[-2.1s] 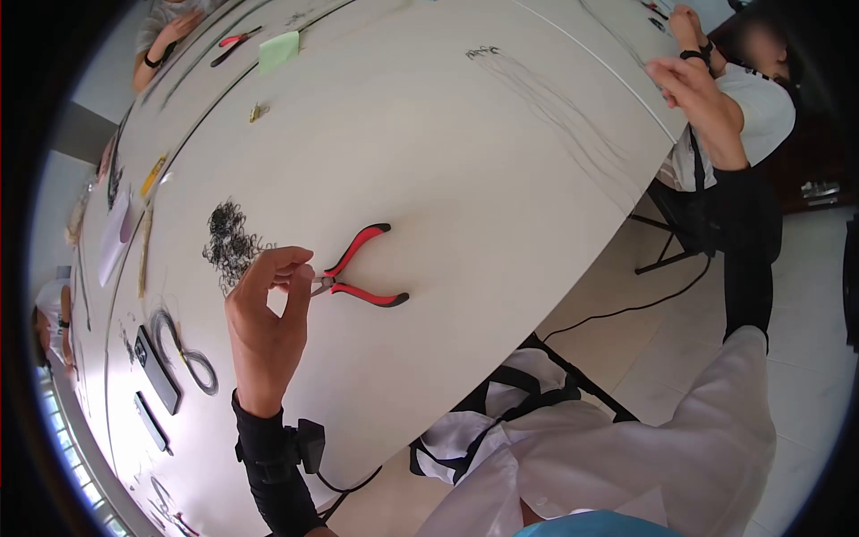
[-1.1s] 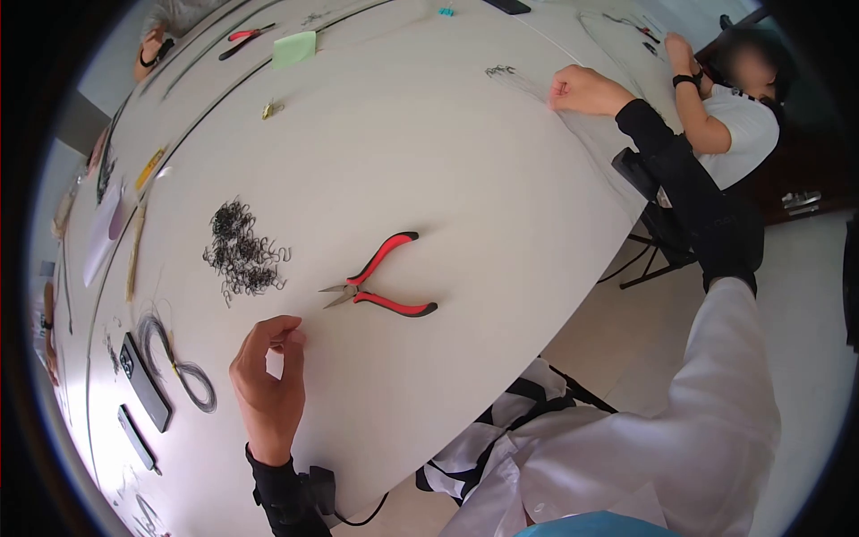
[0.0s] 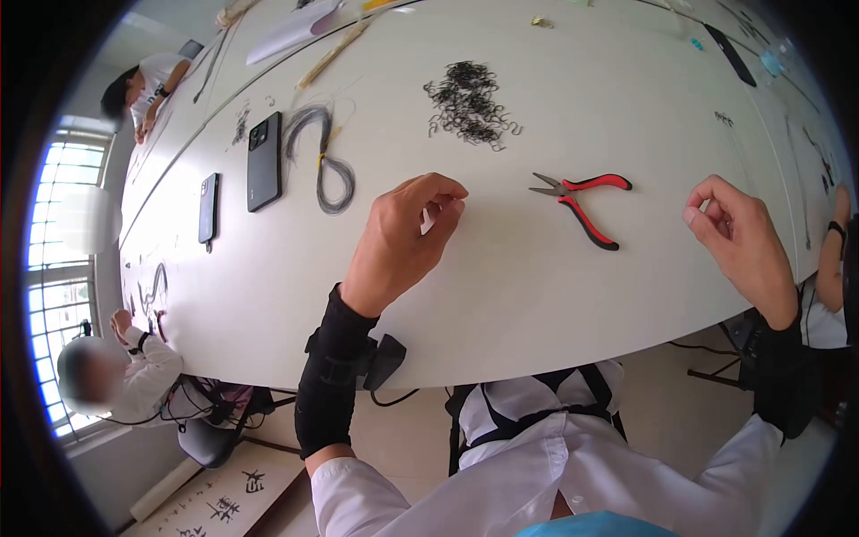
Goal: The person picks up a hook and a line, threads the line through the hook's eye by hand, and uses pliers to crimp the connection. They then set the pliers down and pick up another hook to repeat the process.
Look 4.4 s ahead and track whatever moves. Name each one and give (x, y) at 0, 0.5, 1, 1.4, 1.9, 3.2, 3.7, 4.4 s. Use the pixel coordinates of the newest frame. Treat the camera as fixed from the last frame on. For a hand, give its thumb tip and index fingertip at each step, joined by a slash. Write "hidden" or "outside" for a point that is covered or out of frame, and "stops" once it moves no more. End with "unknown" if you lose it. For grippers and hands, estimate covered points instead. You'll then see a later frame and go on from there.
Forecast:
thin gray fishing line strand: hidden hidden hidden hidden (427, 310) (551, 215) (522, 175) (559, 204)
left hand: (450, 204)/(452, 196) (297, 217)/(310, 188) (297, 194)/(316, 179) (293, 185)/(313, 168) (295, 178)/(316, 165) (497, 174)/(531, 189) (494, 184)/(523, 201) (402, 155)/(428, 153)
right hand: (689, 212)/(700, 213) (342, 189)/(340, 188) (324, 190)/(334, 186) (322, 196)/(331, 193) (486, 289)/(486, 279) (559, 169)/(565, 178) (538, 228)/(539, 226) (587, 221)/(592, 225)

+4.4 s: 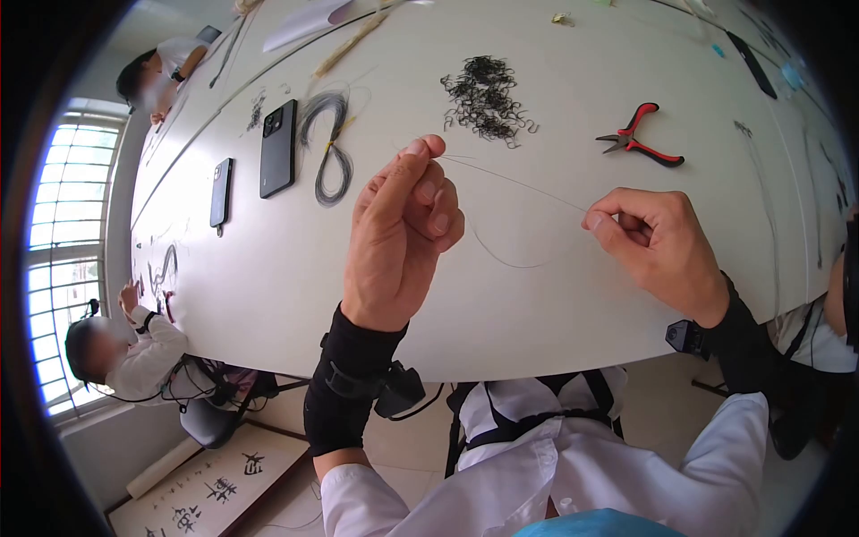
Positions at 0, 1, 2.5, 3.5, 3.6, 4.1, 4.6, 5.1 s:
thin gray fishing line strand: (570, 205) (629, 195) (577, 246) (589, 250) stops
small black fishing hook: hidden hidden (458, 81) (500, 79) stops
left hand: (413, 148)/(440, 147) (425, 114)/(430, 97) (454, 85)/(458, 77) (490, 74)/(493, 77) (496, 79)/(500, 84) (484, 69)/(495, 76) (488, 73)/(502, 81) (489, 70)/(502, 81)
right hand: (599, 225)/(603, 229) (563, 4)/(539, 20) (515, 62)/(513, 76) (511, 73)/(511, 94) (513, 73)/(514, 96) (512, 71)/(515, 84) (508, 85)/(508, 94) (511, 85)/(507, 93)

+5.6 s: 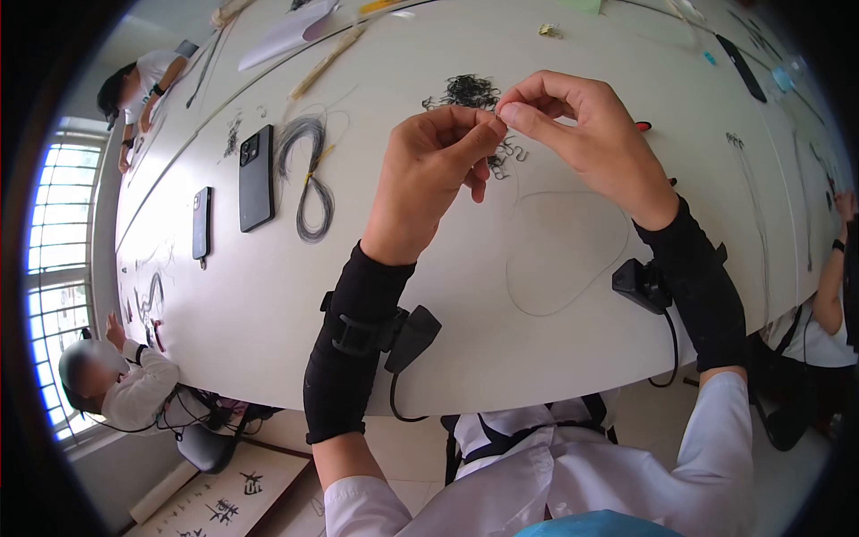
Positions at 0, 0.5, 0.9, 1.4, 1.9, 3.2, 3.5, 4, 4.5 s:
thin gray fishing line strand: (604, 274) (603, 273) (602, 273) (601, 277) (528, 73) (533, 131) (508, 147) (499, 140) (502, 153)
small black fishing hook: (501, 121) (504, 126) (506, 121) (488, 105) (373, 173) (494, 141) (500, 149) (487, 148) (494, 157)
left hand: (498, 124)/(502, 137) (505, 129)/(505, 144) (502, 122)/(508, 139) (472, 100)/(483, 113) (367, 177)/(363, 179) (482, 153)/(477, 143) (486, 161)/(484, 150) (476, 155)/(472, 144) (481, 164)/(478, 150)
right hand: (509, 110)/(505, 108) (508, 117)/(500, 119) (511, 108)/(500, 114) (488, 184)/(493, 181) outside (547, 110)/(531, 85) (507, 149)/(502, 157) (514, 138)/(519, 140) (515, 154)/(525, 155)

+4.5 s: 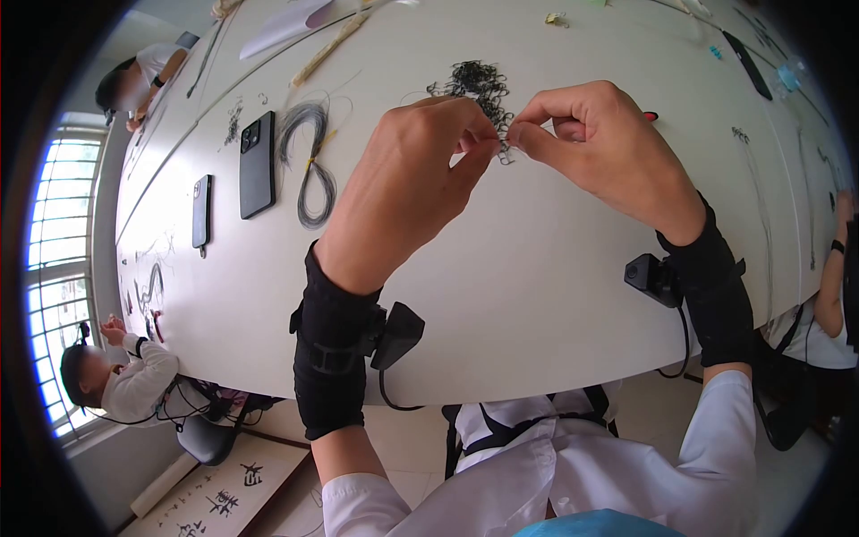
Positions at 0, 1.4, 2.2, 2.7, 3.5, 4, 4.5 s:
thin gray fishing line strand: (509, 137) (513, 138) (514, 144) (519, 143) (556, 153) (534, 150) (532, 149)
right hand: (523, 138)/(532, 139) (512, 134)/(513, 142) (516, 142)/(519, 152) (521, 140)/(518, 148) (521, 129)/(520, 141) stops

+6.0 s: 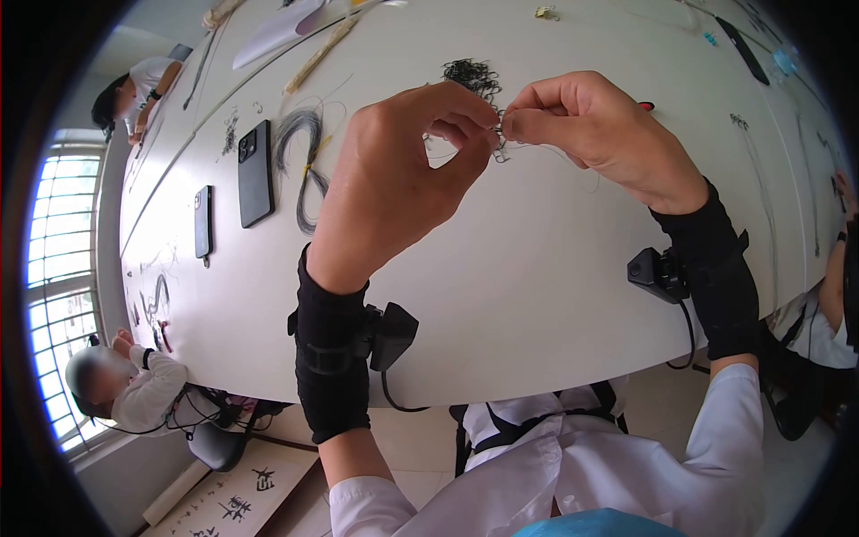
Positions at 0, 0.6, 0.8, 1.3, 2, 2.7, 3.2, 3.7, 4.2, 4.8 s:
thin gray fishing line strand: (545, 148) (547, 149) (546, 147) (546, 148) (548, 148) (550, 149) (539, 143) (543, 145) (549, 148) (545, 175)
small black fishing hook: (497, 130) (494, 127) (492, 124) (496, 128) (493, 121) (498, 125) (490, 106) (505, 118) (514, 121) (498, 82)
left hand: (479, 138)/(488, 121) (484, 131)/(478, 122) (483, 130)/(474, 120) (486, 133)/(480, 122) (479, 116)/(482, 102) (483, 134)/(482, 121) (477, 117)/(476, 104) (489, 132)/(489, 120) (495, 138)/(498, 122) (480, 107)/(468, 86)
right hand: (507, 127)/(506, 142) (511, 116)/(518, 135) (515, 106)/(525, 131) (507, 121)/(520, 139) (506, 119)/(511, 141) (515, 121)/(515, 132) (500, 107)/(497, 117) (514, 100)/(522, 96) (515, 95)/(516, 101) (515, 83)/(510, 95)

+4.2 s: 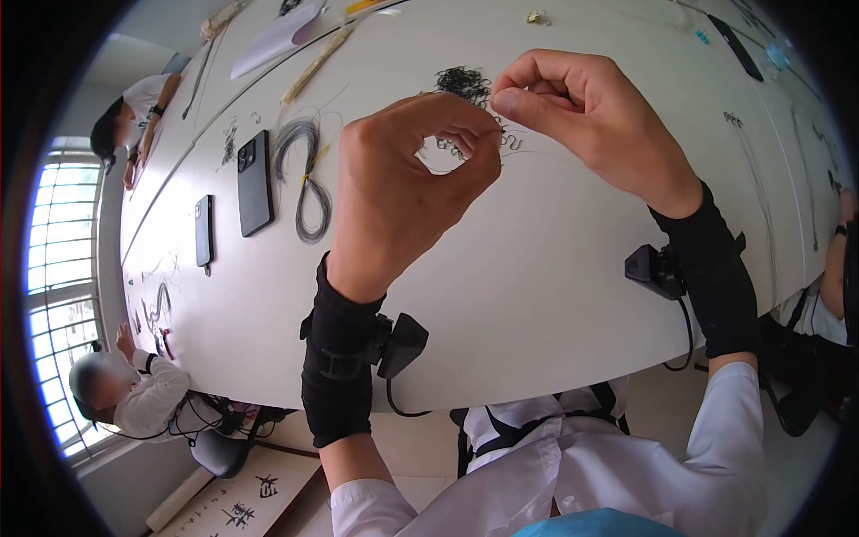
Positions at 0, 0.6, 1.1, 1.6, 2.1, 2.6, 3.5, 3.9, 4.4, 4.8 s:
thin gray fishing line strand: (537, 154) (531, 181) (474, 104) (543, 173) (499, 185) (538, 177) (495, 109) (542, 175) (505, 157) (509, 178)
small black fishing hook: (502, 129) (483, 92) (470, 88) (511, 117) (483, 100) (512, 118) (487, 99) (522, 122) (492, 106) (486, 98)
left hand: (483, 147)/(486, 130) (466, 118)/(454, 98) (452, 101)/(442, 89) (481, 129)/(485, 113) (460, 116)/(455, 100) (483, 131)/(484, 118) (466, 112)/(460, 102) (499, 132)/(496, 126) (472, 118)/(468, 110) (468, 114)/(462, 108)
right hand: (502, 104)/(504, 109) (500, 93)/(496, 104) (491, 119)/(496, 106) (504, 96)/(504, 94) (495, 112)/(498, 116) (510, 91)/(515, 93) (509, 115)/(515, 113) (515, 94)/(521, 94) (506, 123)/(512, 110) (505, 113)/(511, 112)

